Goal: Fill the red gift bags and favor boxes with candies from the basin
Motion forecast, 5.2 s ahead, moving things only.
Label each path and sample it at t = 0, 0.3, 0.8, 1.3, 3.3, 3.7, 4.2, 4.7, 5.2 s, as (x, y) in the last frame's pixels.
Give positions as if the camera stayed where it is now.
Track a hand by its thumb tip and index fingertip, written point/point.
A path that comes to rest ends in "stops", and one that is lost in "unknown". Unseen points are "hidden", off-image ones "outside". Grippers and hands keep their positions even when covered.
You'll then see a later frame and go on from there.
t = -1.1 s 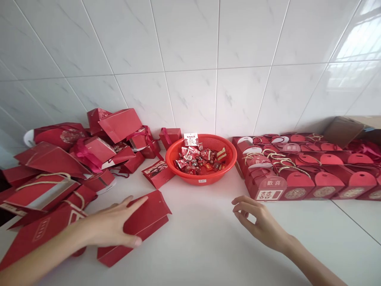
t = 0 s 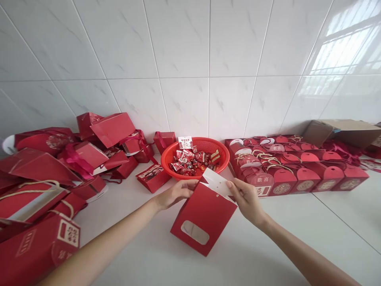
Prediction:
red gift bag with oval window: (204, 214) (204, 197) (201, 203) (202, 206) stops
left hand: (198, 195)/(209, 191) (200, 177)/(197, 185) (200, 176)/(187, 187) (186, 160)/(190, 174) (188, 179)/(192, 177) (189, 176)/(200, 170) (194, 181)/(202, 176) (195, 181)/(198, 179) (200, 171)/(199, 166)
right hand: (229, 182)/(237, 196) (215, 177)/(224, 190) (207, 172)/(216, 186) (210, 147)/(211, 156) (207, 152)/(209, 158) (207, 153)/(209, 158) (207, 153)/(209, 158) (207, 153)/(209, 159) (207, 152)/(207, 155)

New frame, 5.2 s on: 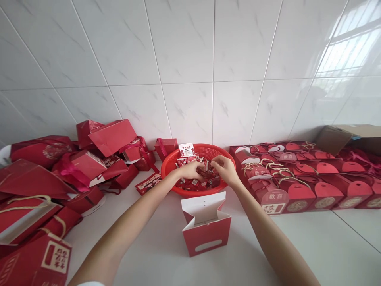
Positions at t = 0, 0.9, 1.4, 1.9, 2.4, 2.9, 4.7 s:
handful of red wrapped candies: hidden (213, 164) (209, 162) (215, 162) (217, 162) (213, 165) (219, 159)
left hand: (204, 182)/(203, 177) (209, 167)/(207, 162) (205, 162)/(204, 160) (208, 166)/(207, 161) (207, 161)/(206, 159) (204, 156)/(206, 155) (206, 190)/(209, 188)
right hand: (212, 162)/(212, 165) (213, 157)/(214, 161) (211, 162)/(211, 163) (211, 165)/(212, 157) (214, 157)/(216, 160) (208, 162)/(213, 165) (219, 155)/(222, 153)

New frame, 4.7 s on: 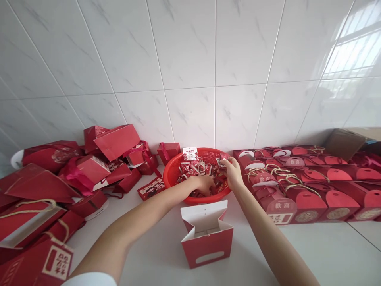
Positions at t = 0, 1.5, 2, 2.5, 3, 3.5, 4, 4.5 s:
left hand: (208, 196)/(211, 194) (198, 166)/(198, 163) (194, 202)/(192, 193) (198, 201)/(197, 195) (204, 192)/(201, 186) (199, 172)/(203, 169) (201, 164)/(204, 161) (197, 165)/(202, 163)

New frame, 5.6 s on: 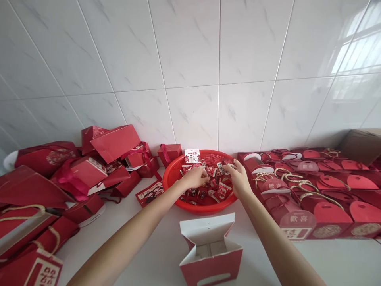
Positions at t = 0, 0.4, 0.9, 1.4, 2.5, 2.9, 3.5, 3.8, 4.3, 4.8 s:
red gift bag with oval window: (211, 255) (211, 255) (211, 255) (211, 255) (211, 255) (212, 262) (213, 253) (212, 254) (212, 255) (214, 245)
handful of red wrapped candies: (223, 169) (225, 168) (230, 164) (230, 172) (237, 210) (229, 213) (222, 206) (214, 213) hidden hidden
right hand: (223, 165)/(226, 162) (223, 165)/(228, 162) (226, 160)/(232, 160) (217, 172)/(216, 169) (224, 217)/(236, 226) (217, 219)/(224, 227) (208, 211)/(222, 217) (212, 208)/(219, 219) (213, 233)/(201, 251) (220, 207)/(214, 193)

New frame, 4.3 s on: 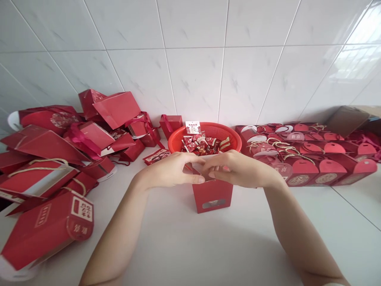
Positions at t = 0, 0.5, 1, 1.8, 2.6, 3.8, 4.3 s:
red gift bag with oval window: (213, 189) (214, 184) (213, 164) (215, 171) (220, 165) hidden hidden
left hand: (205, 181)/(213, 167) (202, 176)/(214, 166) (196, 146)/(200, 129) (197, 149)/(202, 152) (201, 142)/(202, 133) (206, 156)/(208, 159) (205, 157)/(209, 161)
right hand: (215, 172)/(206, 183) (221, 154)/(216, 147) (225, 147)/(219, 139) (224, 146)/(224, 147) (231, 140)/(229, 145) unknown

